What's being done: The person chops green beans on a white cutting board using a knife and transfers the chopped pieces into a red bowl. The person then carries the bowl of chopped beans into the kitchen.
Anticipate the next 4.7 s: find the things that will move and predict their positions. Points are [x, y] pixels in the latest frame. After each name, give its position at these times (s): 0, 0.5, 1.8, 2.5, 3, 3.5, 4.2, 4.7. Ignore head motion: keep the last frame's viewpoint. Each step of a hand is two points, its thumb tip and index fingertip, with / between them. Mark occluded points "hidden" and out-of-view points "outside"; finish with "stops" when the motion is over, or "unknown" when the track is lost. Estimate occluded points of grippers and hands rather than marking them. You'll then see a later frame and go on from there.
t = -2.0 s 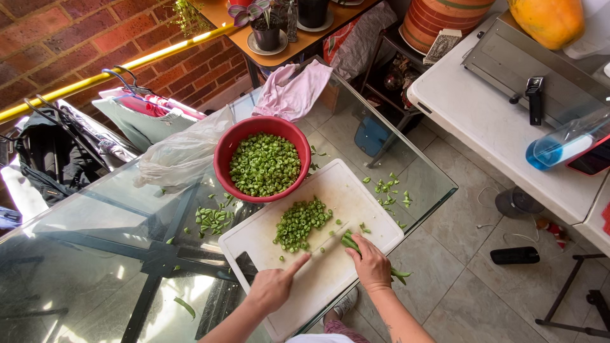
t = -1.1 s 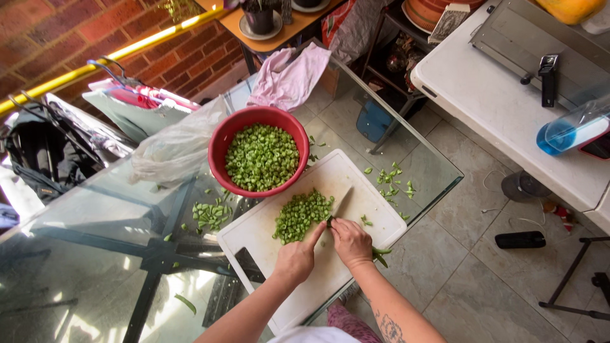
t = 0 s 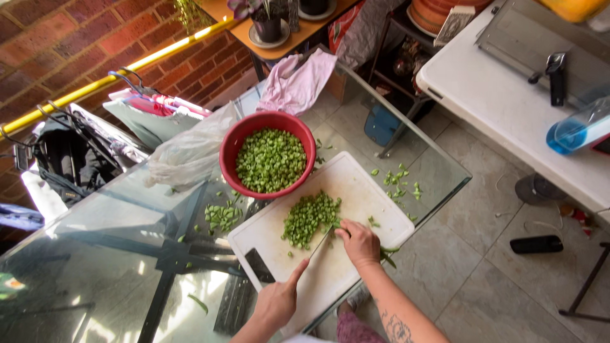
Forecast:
kitchen knife: [314, 252] [341, 224] [326, 254] [318, 259] [349, 229] [322, 259] [320, 250] [300, 236]
bunch of green beans: [364, 243] [368, 248] [369, 249] [367, 251] [370, 251] [368, 257] [372, 246] [360, 226]
left hand: [292, 293]/[305, 260] [316, 262]/[330, 233] [302, 290]/[316, 258] [292, 298]/[308, 267] [322, 264]/[339, 235] [296, 292]/[310, 263] [295, 282]/[308, 255] [282, 269]/[287, 240]
right hand: [338, 235]/[342, 228] [342, 235]/[344, 229] [346, 239]/[348, 234] [344, 243]/[348, 237] [347, 241]/[348, 237] [344, 247]/[346, 240] [349, 239]/[352, 233] [322, 238]/[316, 218]

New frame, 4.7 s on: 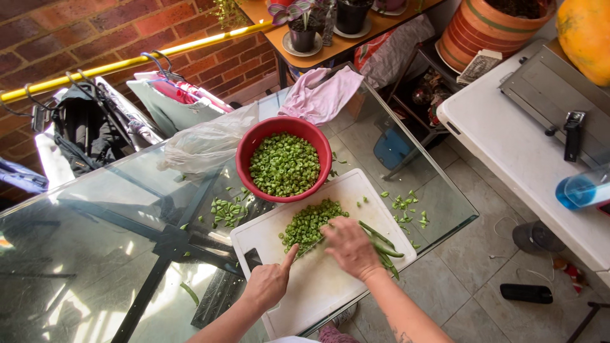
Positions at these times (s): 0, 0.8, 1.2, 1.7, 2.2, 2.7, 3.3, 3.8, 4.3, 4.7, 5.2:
kitchen knife: [305, 243] [254, 290] [280, 278] [300, 256] [294, 268] [316, 258] [319, 261] [326, 258] [327, 259] [328, 257] [337, 250]
left hand: [282, 273]/[292, 245] [245, 308]/[242, 299] [275, 301]/[271, 294] [290, 277]/[285, 274] [285, 285]/[279, 283] [305, 276]/[301, 272] [307, 282]/[305, 275] [309, 283]/[318, 258] [309, 284]/[318, 259] [310, 281]/[318, 256] [309, 281]/[327, 254]
right hand: [327, 249]/[325, 228] [351, 206]/[356, 197] [363, 213]/[358, 207] [366, 226]/[364, 224] [343, 219]/[342, 214] [376, 230]/[375, 222] [362, 247]/[361, 236] [359, 245]/[363, 236] [355, 251]/[359, 238] stops

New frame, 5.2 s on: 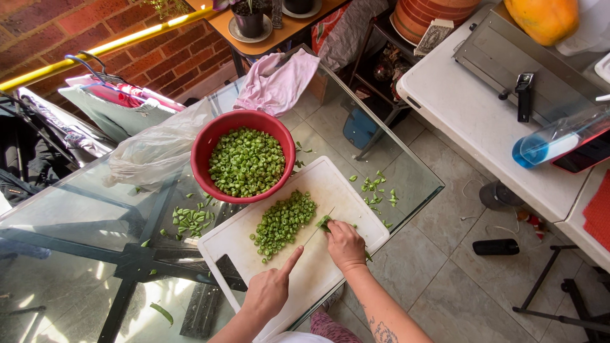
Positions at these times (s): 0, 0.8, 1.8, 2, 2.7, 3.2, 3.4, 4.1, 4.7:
kitchen knife: [308, 240] [306, 242] [312, 243] [335, 219] [316, 241] [319, 239] [309, 253] [299, 244] [330, 230]
left hand: [283, 276]/[298, 246] [278, 279]/[294, 247] [283, 280]/[303, 248] [304, 255]/[325, 226] [287, 281]/[306, 248] [292, 274]/[311, 244] [282, 290]/[299, 257] [279, 277]/[288, 250] [297, 262]/[321, 233]

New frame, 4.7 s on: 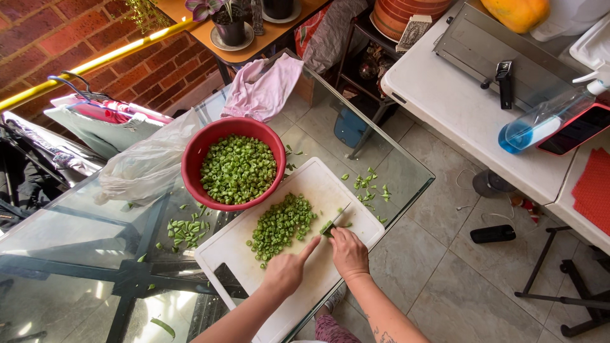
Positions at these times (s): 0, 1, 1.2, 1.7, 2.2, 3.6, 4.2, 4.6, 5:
kitchen knife: [325, 232] [320, 230] [308, 242] [302, 249] [317, 237] [270, 255] [288, 257] [287, 261] [284, 262]
bunch of green beans: [341, 239] [337, 243] [336, 244] [335, 243] [338, 245] [328, 252] stops
left hand: [294, 266]/[316, 235] [291, 270]/[310, 237] [279, 283]/[299, 249] [277, 288]/[293, 256] [288, 275]/[308, 243] [252, 297]/[258, 266] [263, 290]/[277, 261] [262, 292]/[274, 264] [262, 296]/[274, 267]
right hand: [332, 239]/[333, 230] [323, 240]/[322, 232] [319, 239]/[322, 232] [319, 241]/[323, 233] [322, 241]/[325, 234] [310, 221]/[311, 213] [351, 224]/[350, 219] [332, 233]/[341, 214] [319, 252]/[323, 241]

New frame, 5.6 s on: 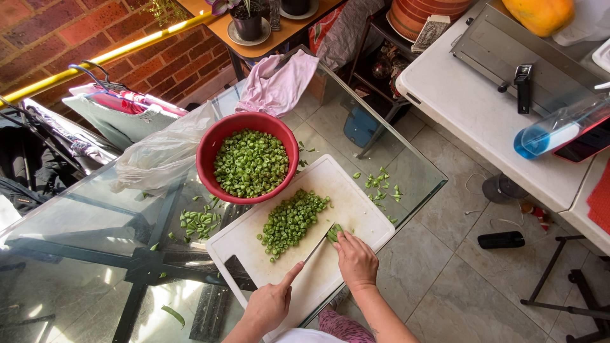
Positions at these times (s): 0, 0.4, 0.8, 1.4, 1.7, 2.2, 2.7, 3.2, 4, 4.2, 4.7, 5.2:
kitchen knife: [310, 255] [312, 251] [341, 229] [324, 248] [334, 238] [338, 238] [320, 256] [312, 257] [331, 220] [308, 256] [334, 223] [313, 249]
left hand: [288, 291]/[298, 261] [291, 287]/[301, 257] [306, 265]/[331, 237] [290, 287]/[312, 253] [300, 275]/[321, 246] [304, 272]/[328, 243] [291, 290]/[309, 260] [284, 293]/[301, 264] [307, 255]/[323, 226] [282, 290]/[296, 257] [307, 258]/[325, 228] [287, 291]/[302, 258]
right hand: [337, 245]/[340, 234] [337, 242]/[340, 236] [339, 241]/[342, 240] [338, 242]/[341, 237] [339, 243]/[342, 237] [339, 243]/[342, 241] [336, 250]/[342, 239] [333, 244]/[337, 234] [332, 236]/[334, 230] stops

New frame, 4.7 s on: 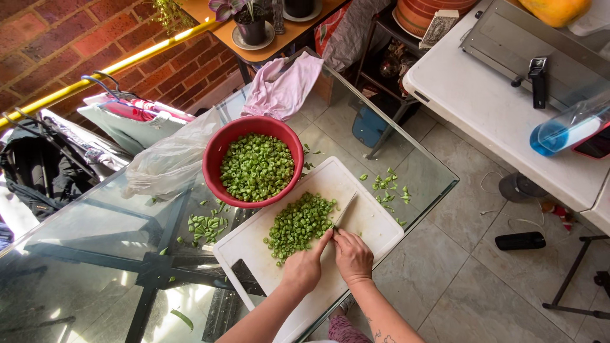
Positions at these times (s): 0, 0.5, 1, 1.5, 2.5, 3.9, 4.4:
kitchen knife: [336, 223] [315, 250] [313, 257] [337, 232] [341, 231] [285, 263] [244, 271]
bunch of green beans: [346, 241] [344, 241] [347, 241] [349, 240] [351, 243] [355, 232] [356, 229]
left hand: [309, 258]/[327, 229] [290, 292]/[304, 258] [289, 296]/[304, 262] [314, 269]/[330, 238] [318, 266]/[332, 236] [277, 278]/[271, 275] [251, 293]/[257, 297]
right hand: [336, 237]/[335, 231] [333, 238]/[338, 230] [334, 239]/[339, 231] [340, 239]/[344, 229] [343, 243]/[343, 236] [306, 244]/[298, 243] [349, 225]/[353, 209]

